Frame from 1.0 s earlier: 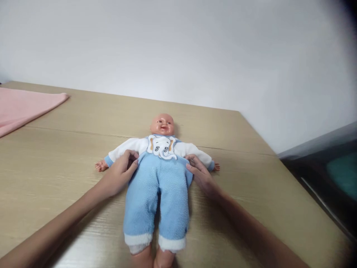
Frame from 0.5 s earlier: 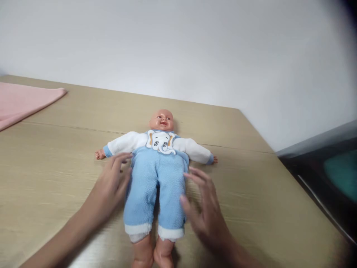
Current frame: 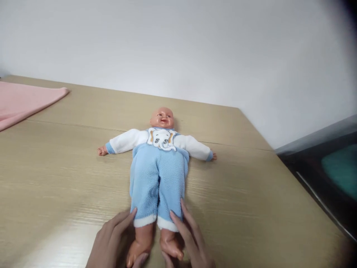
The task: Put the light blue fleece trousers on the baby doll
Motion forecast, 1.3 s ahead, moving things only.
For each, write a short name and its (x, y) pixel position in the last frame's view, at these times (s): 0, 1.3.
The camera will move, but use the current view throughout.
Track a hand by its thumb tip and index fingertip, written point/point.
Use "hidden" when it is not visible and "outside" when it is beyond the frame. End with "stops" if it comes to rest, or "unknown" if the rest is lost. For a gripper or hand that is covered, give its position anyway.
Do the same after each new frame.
left hand: (137, 245)/(134, 212) (185, 142)/(186, 132)
right hand: (169, 247)/(171, 215) (197, 146)/(206, 122)

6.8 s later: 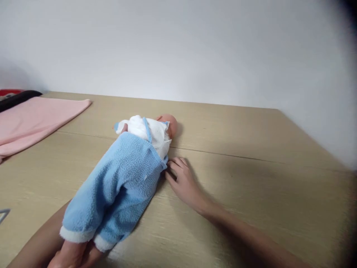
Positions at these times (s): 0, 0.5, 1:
right hand: (166, 170)/(163, 170) (174, 167)/(173, 163) (210, 169)/(196, 166)

